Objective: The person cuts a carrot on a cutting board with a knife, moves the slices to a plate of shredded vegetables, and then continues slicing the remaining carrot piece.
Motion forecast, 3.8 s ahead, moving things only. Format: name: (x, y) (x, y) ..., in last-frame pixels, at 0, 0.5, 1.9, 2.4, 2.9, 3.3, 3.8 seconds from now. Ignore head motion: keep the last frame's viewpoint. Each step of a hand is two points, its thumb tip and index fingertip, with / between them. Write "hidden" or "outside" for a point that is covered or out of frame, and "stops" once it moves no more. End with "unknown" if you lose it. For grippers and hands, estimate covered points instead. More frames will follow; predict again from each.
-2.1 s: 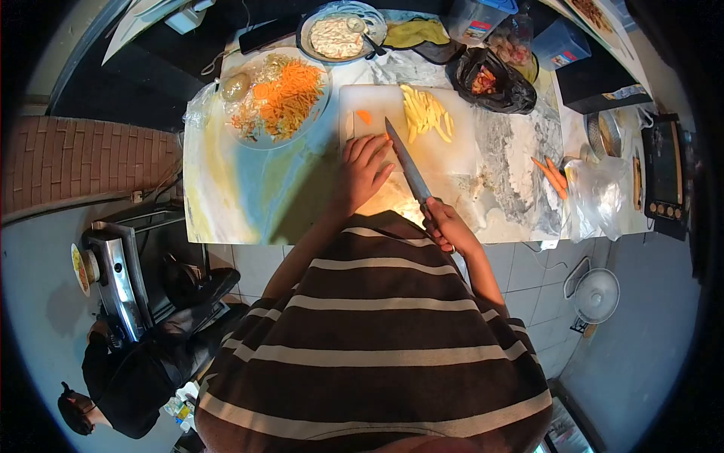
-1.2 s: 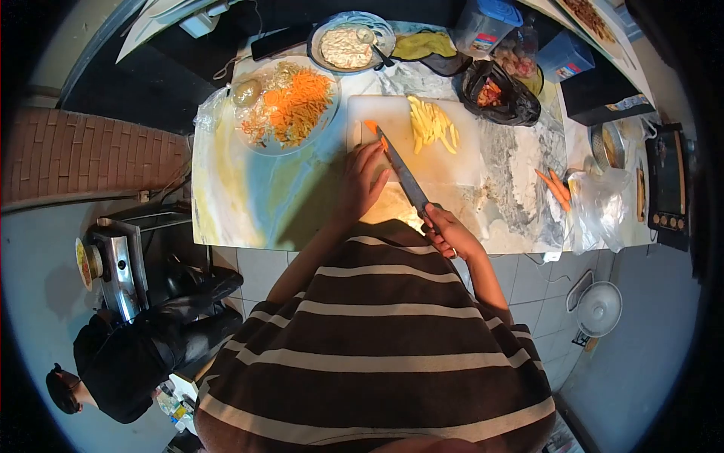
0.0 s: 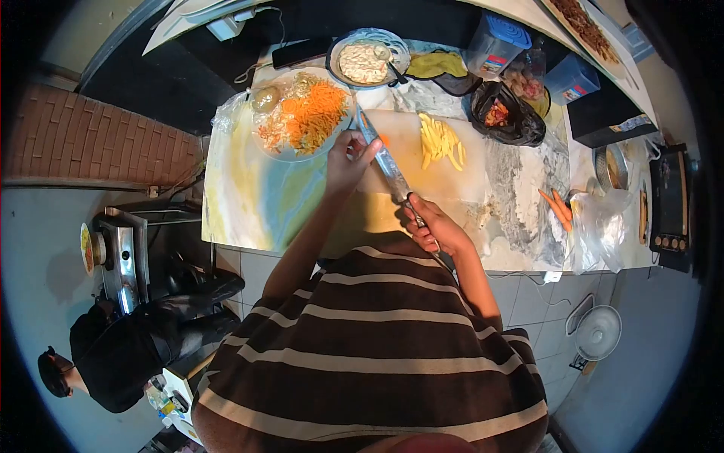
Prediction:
kitchen knife: (390, 170) (354, 154) (437, 169) (426, 167) (392, 197) (390, 199) (384, 198)
carrot piece: (384, 140) (384, 140) (384, 140) (384, 140) (343, 175) (347, 173) (353, 177)
left hand: (377, 142)/(365, 139) (319, 109)/(309, 116) (376, 192)/(359, 163) (360, 215)/(337, 192) (348, 194)/(333, 174) (346, 183)/(336, 170) (344, 192)/(340, 179)
right hand: (413, 190)/(414, 215) (376, 172)/(385, 194) (446, 193)/(445, 212) (438, 197)/(437, 208) (414, 217)/(415, 227) (408, 220)/(411, 230) (402, 219)/(402, 227)

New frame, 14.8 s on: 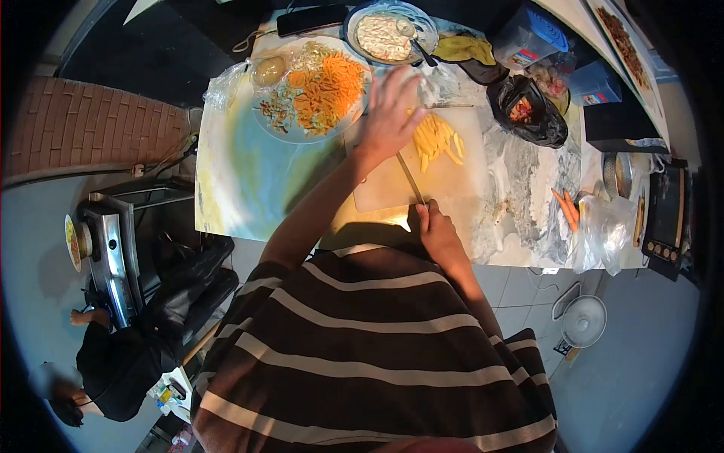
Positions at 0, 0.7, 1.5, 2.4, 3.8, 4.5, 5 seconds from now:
kitchen knife: (411, 179) (403, 177) (404, 164) (409, 179) (378, 115) (406, 174) (404, 174)
bunch of carrot slices: hidden hidden hidden (386, 147) (324, 115) hidden hidden
left hand: (426, 108)/(420, 76) (385, 162)/(381, 134) (386, 167)/(386, 149) (390, 170)/(384, 146) (333, 129)/(319, 105) (377, 169)/(375, 148) (381, 174)/(379, 149)
right hand: (421, 203)/(427, 207) (406, 206)/(414, 205) (421, 192)/(424, 193) (423, 203)/(417, 214) (395, 139)/(393, 151) (416, 201)/(419, 203) (417, 201)/(421, 201)

